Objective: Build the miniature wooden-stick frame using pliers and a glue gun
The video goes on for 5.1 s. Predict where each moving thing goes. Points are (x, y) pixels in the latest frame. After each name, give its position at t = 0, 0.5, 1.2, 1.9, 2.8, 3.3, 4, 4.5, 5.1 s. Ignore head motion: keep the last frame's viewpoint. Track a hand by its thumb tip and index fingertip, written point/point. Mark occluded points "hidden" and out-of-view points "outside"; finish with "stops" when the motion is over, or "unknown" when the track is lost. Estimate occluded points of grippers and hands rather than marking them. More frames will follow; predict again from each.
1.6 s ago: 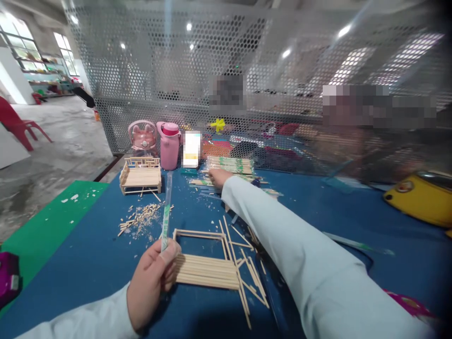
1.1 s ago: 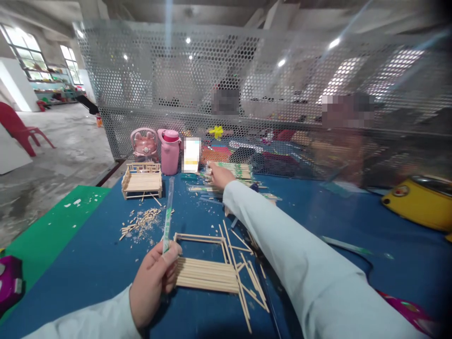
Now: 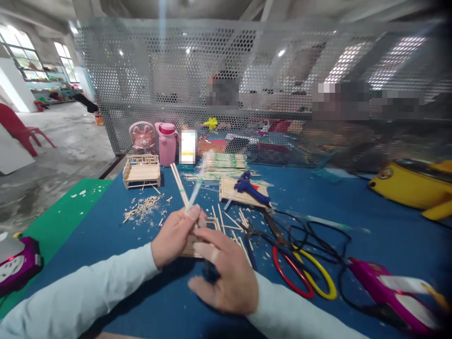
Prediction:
clear plastic wrappers with green print: (195, 191) (236, 267) (166, 201) (171, 200) (180, 209) (177, 206) (199, 212) (182, 193) (202, 210)
pair of wooden chopsticks: (184, 196) (257, 222) (247, 259) (247, 259) (247, 259) (247, 259) (257, 262) hidden hidden
bunch of wooden chopsticks: hidden hidden hidden hidden (217, 155) (220, 175) (215, 235) (201, 210) (223, 201)
left hand: (204, 205)/(203, 228) (228, 274)/(228, 315) (174, 214)/(169, 238) (174, 213)/(173, 234) (198, 214)/(201, 224) (194, 201)/(202, 208) (222, 221)/(218, 239) (208, 200)/(209, 214) (220, 227)/(224, 252)
right hand: (197, 270)/(191, 249) (274, 172)/(260, 199) (208, 177)/(209, 173) (203, 173)/(203, 168) (210, 153)/(210, 147) (219, 183)/(218, 183) (260, 264)/(273, 287) (203, 238)/(211, 265) (238, 221)/(226, 239)

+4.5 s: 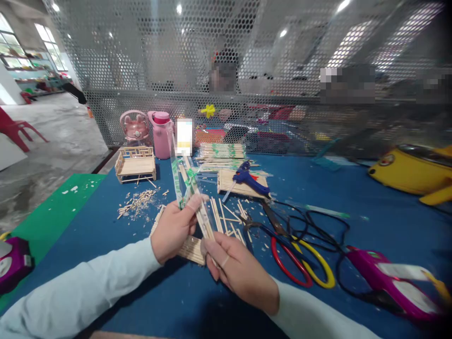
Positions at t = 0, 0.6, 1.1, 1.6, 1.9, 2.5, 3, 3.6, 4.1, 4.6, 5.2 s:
clear plastic wrappers with green print: (177, 186) (199, 204) (210, 212) (210, 216) (214, 224) (161, 183) (213, 227) (216, 240) (215, 246) (217, 247) (156, 217)
bunch of wooden chopsticks: (198, 204) (222, 195) (252, 215) (230, 209) (251, 188) (308, 168) (241, 206) (221, 221) (250, 210) (232, 217) (306, 187)
left hand: (205, 194)/(207, 208) (218, 222)/(222, 247) (220, 227)/(233, 271) (218, 222)/(210, 250) (222, 234)/(226, 258) (175, 181)/(162, 202) (229, 241)/(224, 263) (221, 248)/(215, 266) (220, 245)/(215, 278) (226, 241)/(220, 265) unknown
right hand: (200, 234)/(210, 260) (238, 215)/(225, 233) (260, 173)/(249, 188) (209, 204)/(217, 215) (258, 152)/(255, 167) (333, 136)/(332, 147) (248, 155)/(248, 175) (221, 173)/(225, 201) (247, 154)/(252, 176) (230, 167)/(232, 192) (297, 149)/(308, 166)

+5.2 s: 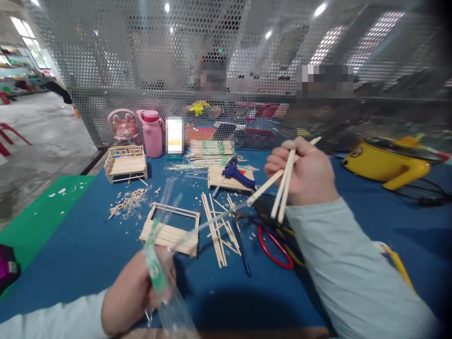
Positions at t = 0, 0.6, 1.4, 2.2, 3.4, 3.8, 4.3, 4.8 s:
clear plastic wrappers with green print: (148, 212) (87, 189) (101, 208) (164, 207) (194, 189) (201, 195) (192, 188) (184, 179)
bunch of wooden chopsticks: (285, 177) (298, 182) (222, 237) hidden hidden hidden hidden hidden
right hand: (277, 143)/(286, 157) (301, 160)/(305, 166) (209, 212)/(206, 208) (186, 213)/(177, 221) (182, 217)/(177, 212) (197, 182)/(188, 190) (191, 182)/(187, 208) (198, 198)/(189, 188)

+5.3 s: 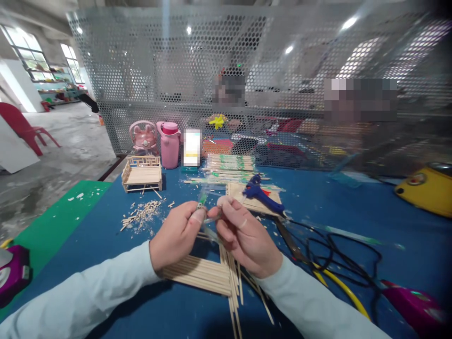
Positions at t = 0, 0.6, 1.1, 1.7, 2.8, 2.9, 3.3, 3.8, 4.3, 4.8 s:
clear plastic wrappers with green print: (205, 200) (211, 214) (210, 222) (209, 232) (95, 185) (88, 182) (105, 178) stops
pile of loose wooden sticks: (237, 281) (237, 281) (237, 281) (237, 281) (237, 281) (237, 281) (237, 281) (237, 251) (234, 246) (233, 248)
left hand: (205, 208)/(208, 224) (215, 219)/(209, 232) (215, 215)/(205, 229) (208, 206)/(202, 234) unknown
right hand: (221, 200)/(218, 206) (224, 197)/(207, 202) (216, 210)/(218, 209) (217, 218)/(219, 225) (234, 261)/(223, 249) (232, 258)/(222, 247) (244, 269)/(247, 277) (250, 305)/(253, 322) (250, 299)/(250, 297) (267, 273)/(254, 257)

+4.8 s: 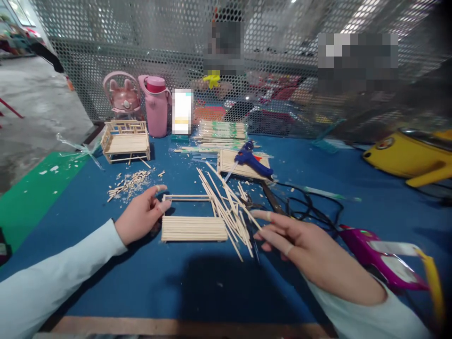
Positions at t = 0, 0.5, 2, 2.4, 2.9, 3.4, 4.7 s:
single wooden stick: (237, 200) (214, 209) (193, 212) (193, 213) (204, 216) stops
left hand: (171, 200)/(168, 188) (167, 190)/(166, 201) (171, 206)/(166, 197) (173, 207)/(165, 198) (175, 209)/(163, 198) stops
right hand: (256, 227)/(244, 215) (253, 219)/(241, 210) (211, 211)/(202, 218) (214, 213)/(199, 218) (233, 212)/(223, 209) (228, 213)/(227, 222) (229, 215)/(223, 219)

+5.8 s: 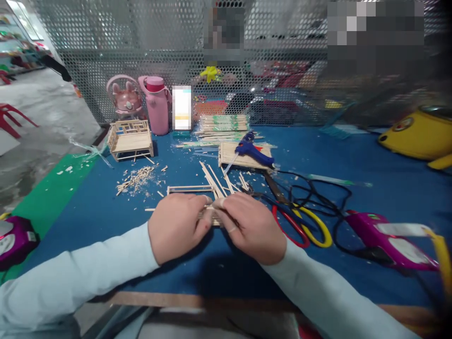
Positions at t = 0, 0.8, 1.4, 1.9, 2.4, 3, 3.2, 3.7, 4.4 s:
single wooden stick: (210, 206) (209, 200) (201, 181) (200, 181) (231, 208) (215, 188) (205, 180) (210, 187) (211, 194)
blue-handled pliers: (268, 200) (268, 200) (268, 200) (258, 204) (281, 177) (333, 156) (288, 191) (245, 220) (243, 220)
left hand: (210, 213)/(207, 215) (206, 201)/(199, 216) (203, 183)/(202, 193) (200, 181)/(200, 193) (229, 213)/(232, 224) (218, 194)/(220, 209) (206, 180)/(200, 200) (212, 189)/(203, 211) (213, 197)/(209, 217)
right hand: (216, 209)/(212, 213) (253, 223)/(271, 238) (244, 223)/(260, 234) (258, 224)/(253, 210) (327, 217)/(328, 199) (269, 195)/(277, 146) (272, 223)/(275, 170) (265, 248)/(237, 203) (256, 241)/(232, 207)

